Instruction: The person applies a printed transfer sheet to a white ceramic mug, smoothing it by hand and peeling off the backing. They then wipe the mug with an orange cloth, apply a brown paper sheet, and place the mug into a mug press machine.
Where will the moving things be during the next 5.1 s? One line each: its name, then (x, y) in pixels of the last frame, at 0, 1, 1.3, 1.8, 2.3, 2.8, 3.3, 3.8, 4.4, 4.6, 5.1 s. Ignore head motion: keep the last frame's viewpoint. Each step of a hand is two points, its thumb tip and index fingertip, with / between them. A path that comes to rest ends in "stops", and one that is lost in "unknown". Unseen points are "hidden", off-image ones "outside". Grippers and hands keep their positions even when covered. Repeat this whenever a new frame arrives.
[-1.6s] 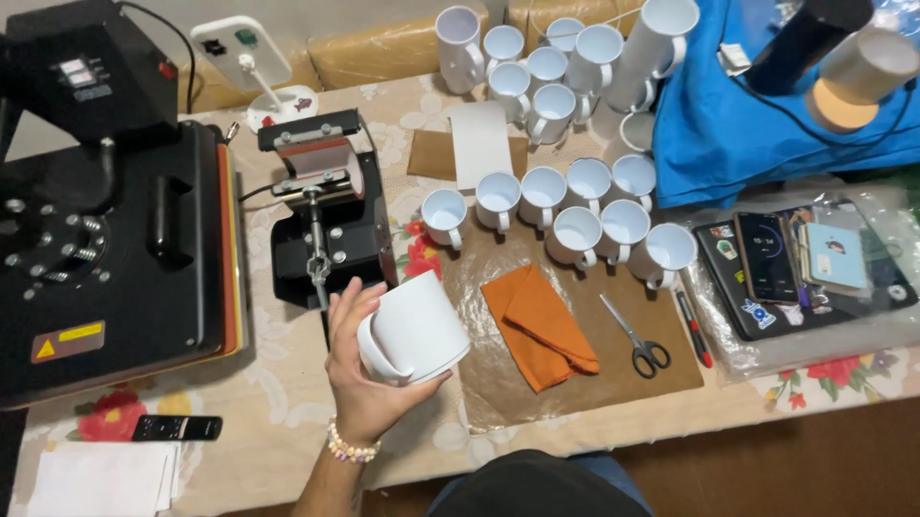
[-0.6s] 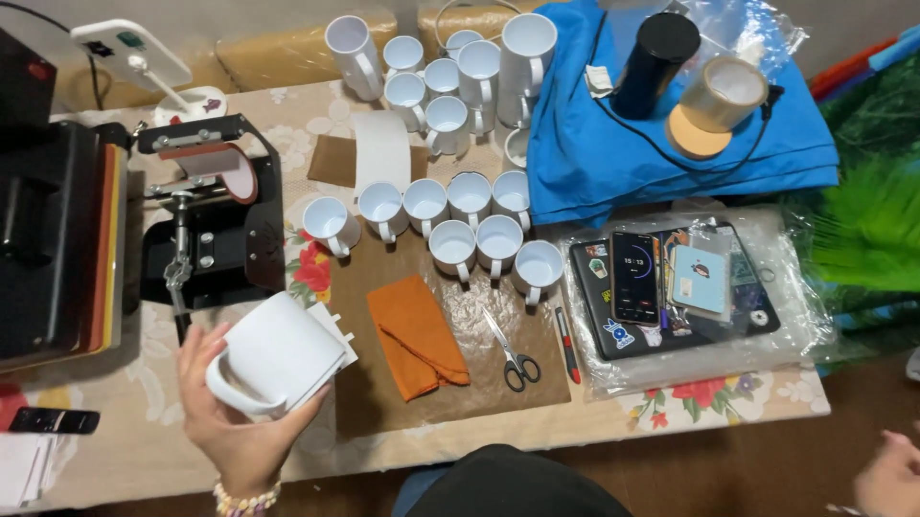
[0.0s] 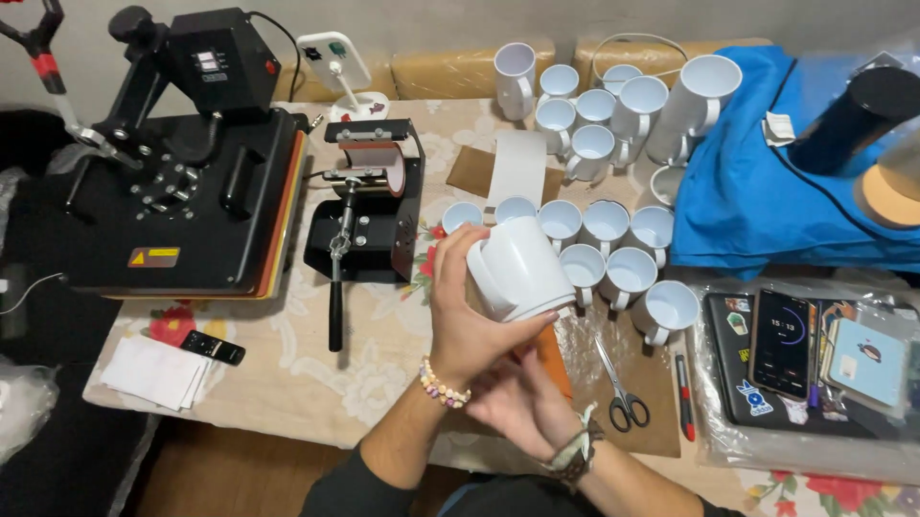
white ceramic mug: (520, 269) (473, 336) (445, 342) (419, 340) (448, 346) (447, 330) (465, 302) (458, 293) (470, 272) (474, 273) (477, 285)
printed transfer sheet: (528, 266) (539, 287) (520, 292) (455, 299) (502, 286) (495, 276) (501, 275) (506, 271) (521, 259) (511, 254) (502, 259)
left hand: (546, 313)/(483, 234) (502, 377)/(428, 309) (476, 385)/(398, 314) (457, 391)/(361, 315) (481, 393)/(388, 322) (476, 364)/(399, 321) (507, 334)/(417, 276) (500, 330)/(384, 270) (445, 329)/(423, 243) (457, 302)/(447, 254) (476, 285)/(469, 258)
right hand: (527, 355)/(470, 338) (567, 282)/(557, 267) (578, 277)/(566, 266) (571, 305)/(545, 296) (524, 280)/(507, 274) (524, 274)/(519, 254) (521, 284)/(505, 278) (519, 284)/(503, 275) (528, 269)/(510, 257) (523, 267)/(506, 271) (520, 268)/(502, 282)

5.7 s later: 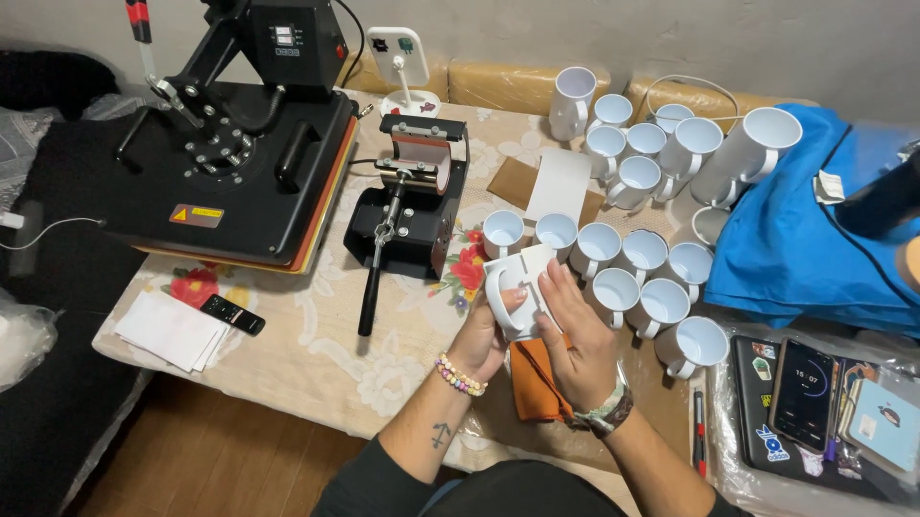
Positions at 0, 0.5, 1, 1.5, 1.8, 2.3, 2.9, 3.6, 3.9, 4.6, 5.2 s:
white ceramic mug: (523, 292) (528, 290) (540, 299) (544, 295) (539, 300) (519, 322) (589, 340) (680, 439) (677, 460) (465, 365) (465, 328)
printed transfer sheet: (539, 283) (543, 289) (554, 297) (557, 290) (555, 290) (520, 325) (602, 379) (677, 377) (666, 395) (469, 355) hidden
orange cloth: (536, 381) (536, 381) (536, 381) (536, 381) (536, 381) (536, 381) (536, 381) (536, 381) (536, 381) (532, 350) (555, 361)
left hand: (527, 293)/(525, 269) (511, 283)/(522, 256) (524, 290)/(531, 253) (525, 284)/(532, 251) (515, 290)/(524, 257) (472, 291)/(574, 295) (577, 385)/(575, 295) (683, 493)/(677, 379) (672, 509)/(666, 394) (454, 375)/(459, 332) (472, 357)/(460, 290)
right hand: (539, 316)/(539, 277) (510, 355)/(552, 281) (514, 339)/(575, 270) (515, 340)/(539, 293) (521, 340)/(546, 290) (594, 414)/(627, 325) (640, 363)/(633, 301) (703, 474)/(689, 373) (705, 499)/(684, 392) (517, 382)/(538, 341) (553, 367)/(553, 338)

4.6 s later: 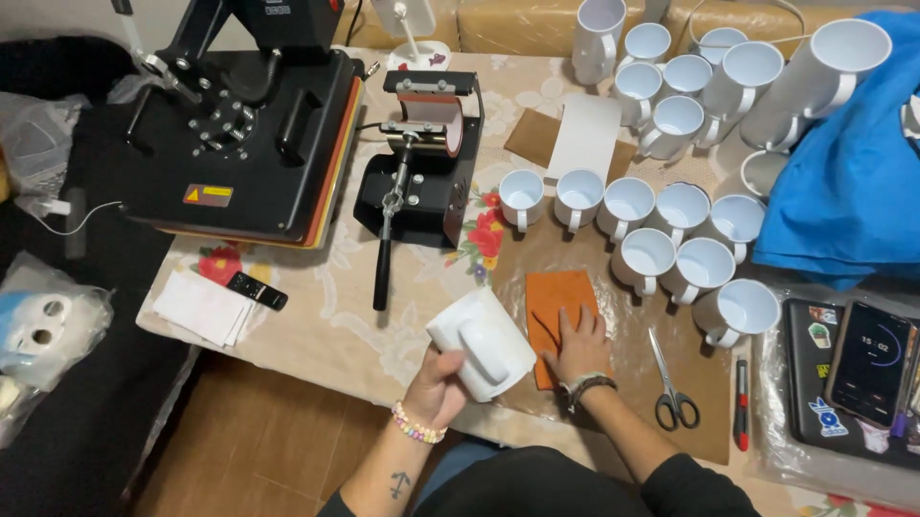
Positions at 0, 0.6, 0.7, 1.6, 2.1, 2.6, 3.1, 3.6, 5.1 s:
white ceramic mug: (482, 343) (479, 306) (481, 310) (505, 313) (524, 330) (520, 296) (522, 286) (525, 292) (480, 284)
printed transfer sheet: (486, 333) hidden hidden hidden (517, 330) (538, 306) (538, 303) (538, 310) hidden
orange cloth: (559, 319) (574, 337) (553, 343) (548, 324) (554, 294) (582, 312) hidden hidden (612, 308)
left hand: (469, 355)/(475, 308) (488, 335)/(472, 266) (493, 338)/(480, 268) (515, 354)/(501, 273) (518, 369)/(549, 290) (530, 303)/(556, 285) (537, 297)/(559, 284) (530, 315)/(556, 289) (499, 309)/(463, 253)
right hand: (543, 352)/(564, 310) (574, 346)/(575, 314) (556, 342)/(560, 291) (561, 372)/(570, 254) (543, 337)/(530, 331) (555, 321)/(556, 316) (524, 316)/(527, 308) (516, 315)/(521, 304) (585, 316)/(589, 284)

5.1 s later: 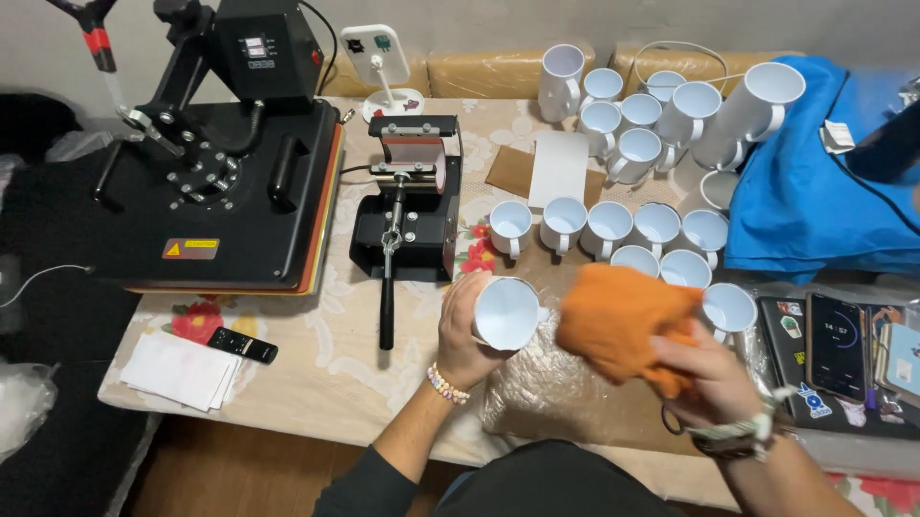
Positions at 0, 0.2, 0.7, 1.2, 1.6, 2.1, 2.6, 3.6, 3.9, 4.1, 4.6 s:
white ceramic mug: (506, 313) (502, 348) (515, 353) (619, 350) (654, 385) (563, 379) (414, 346) hidden hidden hidden (569, 329)
printed transfer sheet: hidden (502, 299) (574, 341) (640, 381) (670, 412) (572, 393) (415, 365) hidden hidden hidden hidden
orange cloth: (627, 325) (651, 303) (556, 301) stops
small brown paper sheet: (513, 171) (513, 171) (513, 171) (513, 171) (513, 171) (513, 171) (513, 171) (513, 171) (513, 171) (513, 171) (492, 253)
white paper sheet: (559, 168) (559, 168) (559, 168) (559, 168) (559, 168) (559, 168) (559, 168) (559, 168) (559, 168) (559, 168) (559, 132)
left hand: (526, 336)/(488, 284) (534, 368)/(475, 310) (557, 393)/(491, 303) (660, 401)/(596, 314) (657, 434)/(647, 340) (549, 384)/(566, 337) (402, 361)/(411, 312) (545, 154)/(511, 139) (548, 174)/(527, 150) (541, 179)/(525, 155) (522, 138)/(531, 141)
right hand: (614, 334)/(608, 303) (661, 322)/(659, 300) (580, 380)/(566, 360) (684, 357)/(656, 362) (705, 347)/(696, 344) (609, 344)/(595, 347) (449, 333)/(447, 325) unknown

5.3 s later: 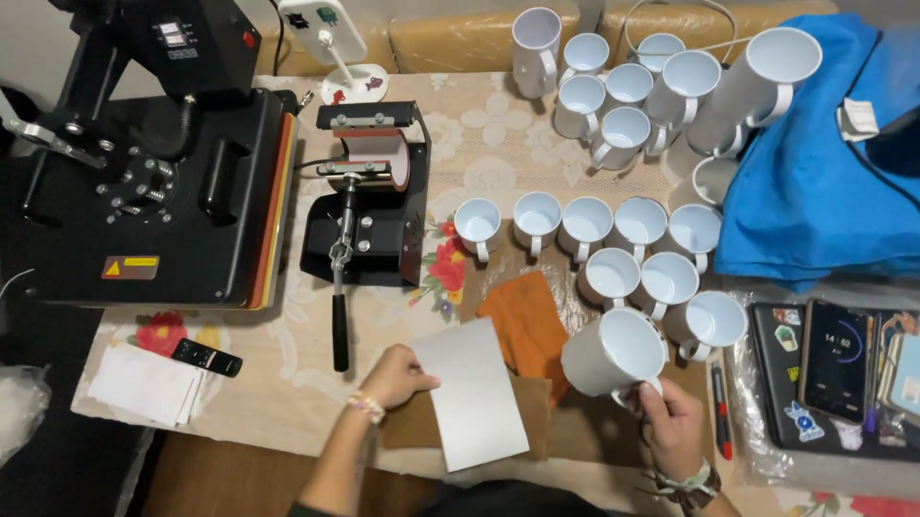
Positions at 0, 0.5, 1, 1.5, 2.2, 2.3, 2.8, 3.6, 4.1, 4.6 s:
white ceramic mug: (612, 352) (542, 381) (504, 377) (485, 349) (429, 390) (421, 395) (406, 398) (410, 381) (408, 373) (391, 362)
printed transfer sheet: (594, 362) (529, 396) (494, 387) hidden hidden hidden hidden hidden hidden hidden
small brown paper sheet: (420, 418) (432, 390) (394, 326) (464, 366) (424, 398) (418, 408) (410, 435) (399, 376) (401, 369) (406, 385)
white paper sheet: (470, 393) (409, 462) stops
left hand: (440, 384)/(418, 389) (416, 389)/(411, 369) (383, 358)/(386, 343) (473, 422)/(480, 404) (418, 438)/(392, 341) (415, 455)/(384, 339) (396, 463)/(407, 346) (383, 359)/(435, 346) (397, 380)/(415, 319) (414, 396)/(366, 334)
right hand: (645, 386)/(626, 395) (553, 414)/(556, 419) (529, 393)/(521, 403) (494, 375)/(520, 400) (451, 410)/(482, 429) (437, 431)/(481, 445) (434, 431)/(472, 436) (413, 439)/(412, 404) (427, 435)/(432, 391) (439, 399)/(452, 379)

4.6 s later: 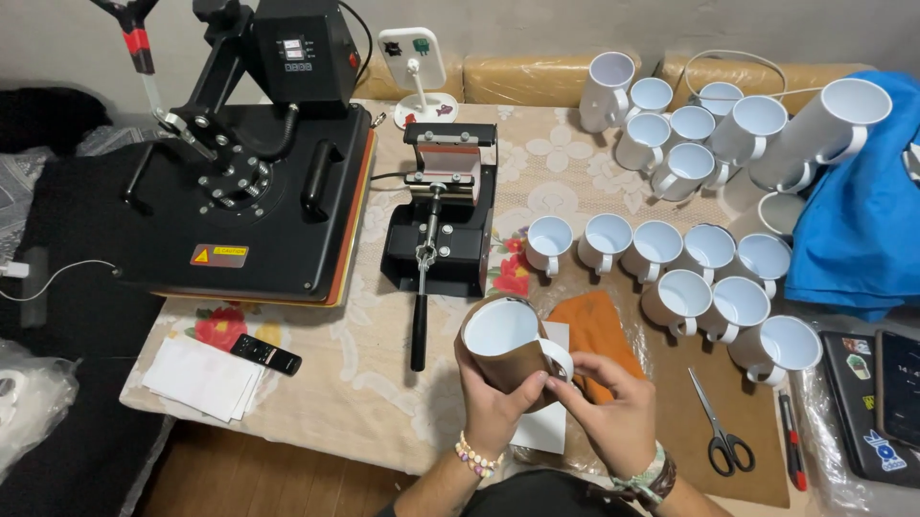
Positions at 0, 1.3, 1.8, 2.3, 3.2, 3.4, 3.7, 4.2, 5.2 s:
white ceramic mug: (507, 343) (515, 374) (549, 351) (608, 368) (558, 358) (556, 341) (549, 342) (522, 369) (526, 359)
small brown paper sheet: (515, 369) (540, 415) (553, 376) (609, 385) (557, 366) (565, 351) (581, 334) (553, 399) (554, 366)
white paper sheet: (543, 409) (543, 409) (543, 409) (533, 383) (510, 346) (532, 347) (546, 358) (543, 418) (564, 350)
left hand: (541, 372)/(483, 316) (541, 429)/(508, 324) (527, 403)/(513, 309) (518, 354)/(518, 323) (491, 361)/(489, 368) (544, 383)/(526, 386) (547, 366)/(513, 332) (532, 429)/(525, 332) (542, 410)/(557, 384)
right hand: (551, 382)/(563, 364) (571, 404)/(581, 358) (586, 373)/(591, 355) (634, 384)/(651, 371) (588, 370)/(599, 366) (576, 360)/(588, 355) (574, 362)/(588, 356) (568, 405)/(578, 398) (569, 409)/(570, 392)

